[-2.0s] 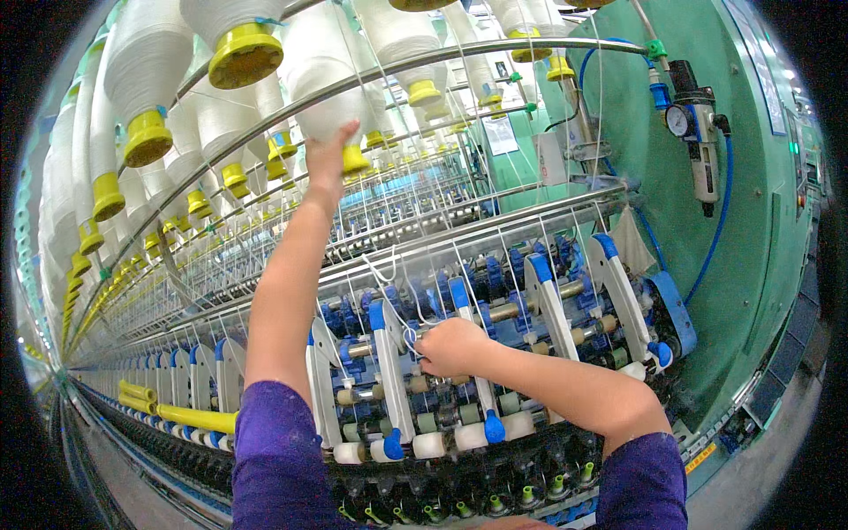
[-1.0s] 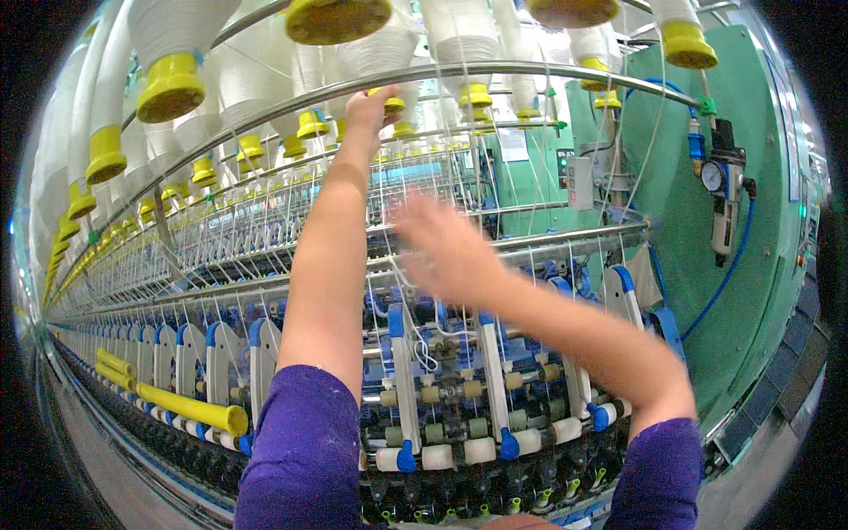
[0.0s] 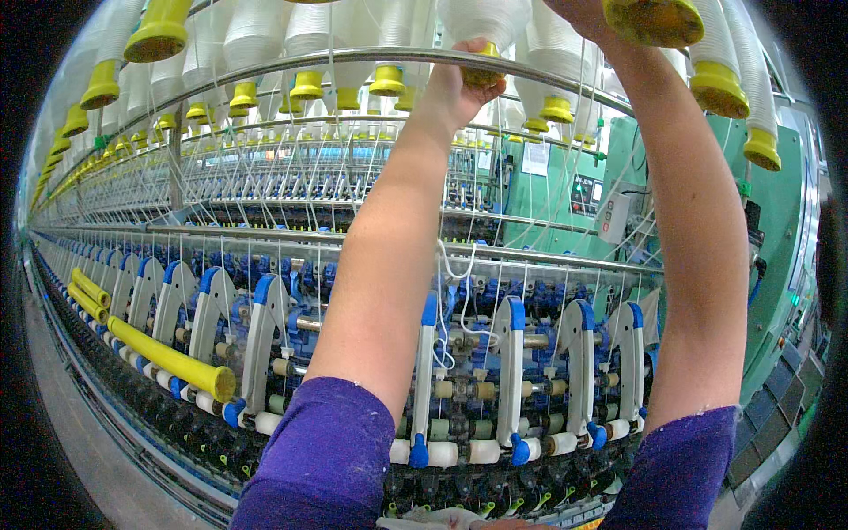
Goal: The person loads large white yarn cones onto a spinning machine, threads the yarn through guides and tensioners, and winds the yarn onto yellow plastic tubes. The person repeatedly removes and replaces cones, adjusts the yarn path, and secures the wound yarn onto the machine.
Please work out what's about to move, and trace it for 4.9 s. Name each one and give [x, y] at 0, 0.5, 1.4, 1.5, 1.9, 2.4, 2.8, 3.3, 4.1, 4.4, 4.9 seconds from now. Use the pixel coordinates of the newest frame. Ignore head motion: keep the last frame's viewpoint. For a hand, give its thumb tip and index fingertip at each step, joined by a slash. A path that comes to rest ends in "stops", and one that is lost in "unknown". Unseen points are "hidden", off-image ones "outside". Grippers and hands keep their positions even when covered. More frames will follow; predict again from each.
large white yarn cone with yellow base: [484, 23] [483, 24] [471, 41] [473, 43] [468, 58] hidden hidden hidden hidden hidden hidden
loose piece of white yarn: [444, 347] [444, 347] [444, 347] [444, 347] [444, 347] [444, 347] [444, 347] [463, 364] [440, 349] [445, 356] [411, 399]
white yarn feed strand: hidden hidden [483, 135] [477, 174] [464, 209] [489, 261] [485, 300] [469, 304] [472, 299] [468, 302] [453, 300]
left hand: [474, 42]/[486, 52] [476, 32]/[488, 38] [498, 79]/[480, 70] [493, 77]/[468, 75] [487, 85]/[454, 74] [480, 256]/[474, 249] [482, 287]/[484, 294] [468, 381]/[460, 387] [463, 341]/[451, 337] [436, 360]/[432, 358] [403, 437]/[387, 435]
right hand: outside outside [491, 180]/[487, 166] [482, 213]/[478, 208] [491, 261]/[481, 241] [495, 283]/[503, 280] [493, 310]/[492, 318] [466, 305]/[475, 311] [470, 308]/[473, 309] [475, 311]/[478, 304] [457, 321]/[460, 314]

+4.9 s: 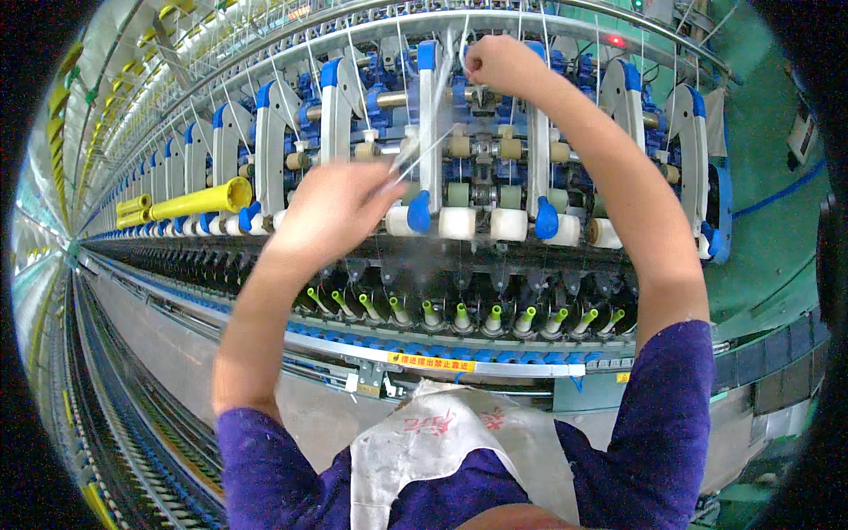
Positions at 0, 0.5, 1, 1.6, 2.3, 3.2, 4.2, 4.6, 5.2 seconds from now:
loose piece of white yarn: [417, 159] [301, 256] [300, 258] [292, 260] [291, 266] [292, 270] [288, 265] [285, 300] [263, 305]
white yarn feed strand: [464, 56] [454, 77] [455, 82] [455, 85] [456, 86] [457, 84] [451, 87] [429, 108] hidden
left hand: [395, 192]/[378, 194] [170, 386]/[186, 391] [163, 385]/[178, 391] [166, 376]/[179, 384] [173, 376]/[184, 380] [179, 377]/[190, 380] [179, 365]/[192, 372] [262, 317]/[262, 323] [194, 318]/[200, 316]
right hand: [472, 77]/[476, 71] [464, 90]/[464, 83] [466, 110]/[467, 102] [461, 120]/[467, 115] [455, 116]/[470, 113] [455, 105]/[481, 107] [451, 129]/[452, 123] [297, 316]/[292, 311] [275, 309]/[267, 309]

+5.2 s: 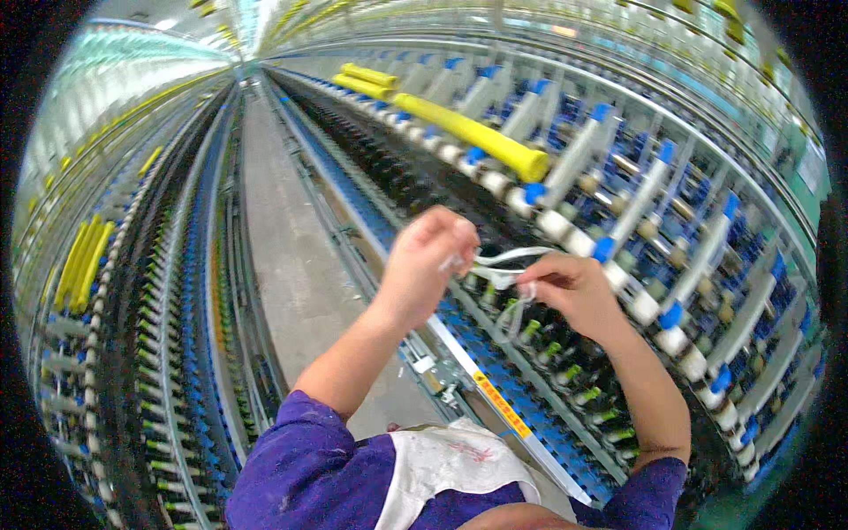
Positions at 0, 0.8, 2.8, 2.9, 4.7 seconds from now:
left hand: [462, 234]/[465, 236] [250, 453]/[267, 457] outside outside unknown
right hand: [525, 289]/[517, 281] [354, 364]/[360, 368] unknown

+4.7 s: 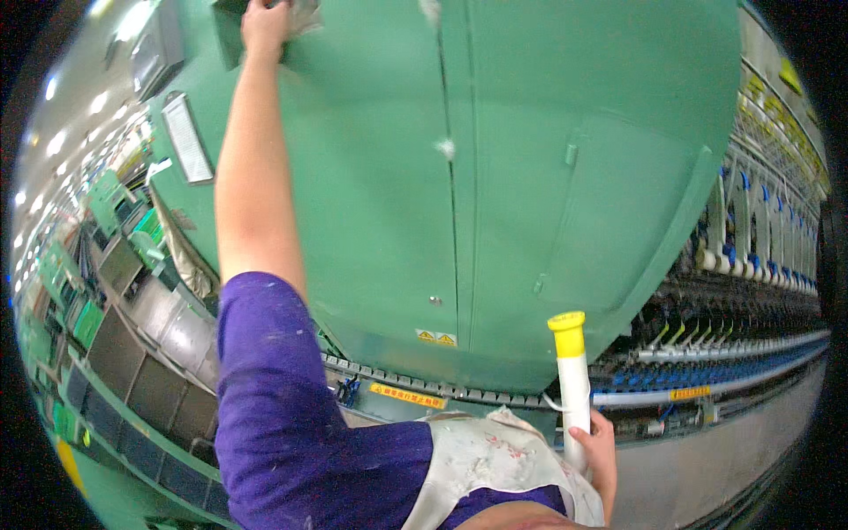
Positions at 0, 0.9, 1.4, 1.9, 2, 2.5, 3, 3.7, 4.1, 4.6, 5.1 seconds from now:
yellow tube wound with thin layer of white yarn: [575, 404] [596, 425] [657, 446] [705, 472] outside hidden hidden hidden hidden outside [708, 512]
right hand: [570, 433]/[574, 413] [575, 444]/[592, 426] [627, 464]/[652, 445] [659, 513]/[687, 501] outside unknown

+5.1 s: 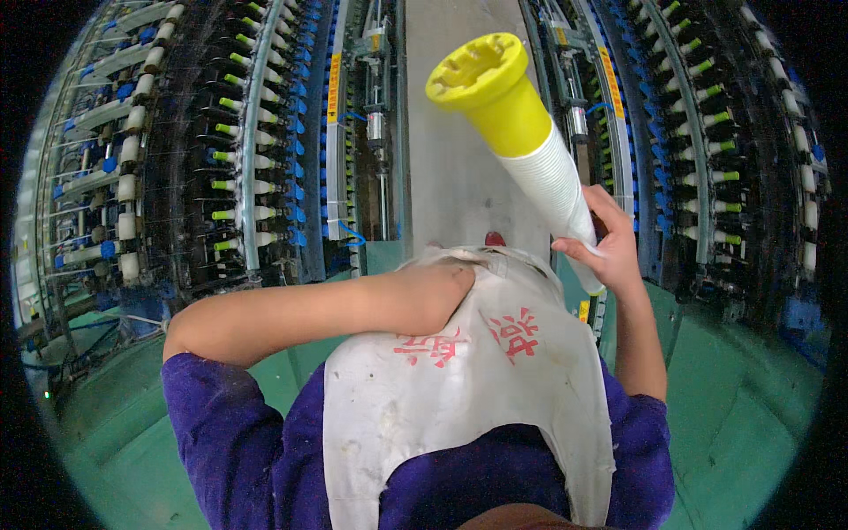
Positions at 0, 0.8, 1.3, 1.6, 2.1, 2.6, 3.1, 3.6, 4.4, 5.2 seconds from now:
yellow tube wound with thin layer of white yarn: [546, 179] [510, 202] [485, 212] [436, 219] [435, 222] [439, 221] [444, 224] [448, 215] [451, 192] [441, 54]
left hand: [457, 301]/[474, 278] [447, 292]/[456, 279] [445, 293]/[456, 285] [436, 296]/[447, 289] [417, 304]/[435, 296] [440, 305]/[454, 296] [415, 310]/[438, 302] [399, 311]/[406, 306] [367, 246]/[374, 238] [270, 78]/[292, 70]
right hand: [552, 246]/[565, 195] [516, 267]/[528, 210] [491, 271]/[500, 217] [448, 257]/[455, 216] [448, 260]/[456, 218] [451, 259]/[460, 217] [455, 262]/[465, 221] [454, 252]/[465, 212] [451, 239]/[463, 192] [438, 78]/[432, 53]

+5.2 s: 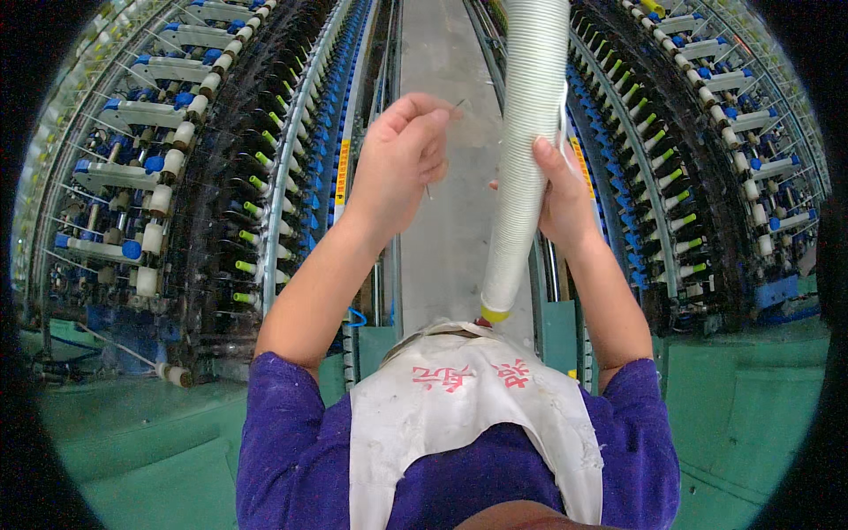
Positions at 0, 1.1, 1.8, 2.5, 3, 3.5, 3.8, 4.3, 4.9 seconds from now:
yellow tube wound with thin layer of white yarn: [530, 132] [559, 187] [553, 175] [504, 166] [499, 175] [475, 172] [472, 177] [475, 177] [480, 188]
small thin metal blade: [448, 122] [444, 233] [415, 281] [493, 47] [494, 79] [475, 85] [465, 88] [465, 119] [474, 138]
left hand: [442, 119]/[452, 120] [440, 227]/[441, 223] [421, 264]/[422, 268] [490, 48]/[502, 44] [491, 93]/[504, 80] [461, 77]/[480, 67] [459, 95]/[476, 84] [458, 129]/[473, 114] [465, 149]/[480, 137]
right hand: [540, 142]/[514, 133] [571, 179]/[548, 177] [563, 174]/[539, 177] [512, 160]/[491, 162] [509, 42]/[485, 48] [491, 41]/[456, 54] [488, 46]/[454, 63] [484, 63]/[454, 78] [506, 94]/[466, 108]

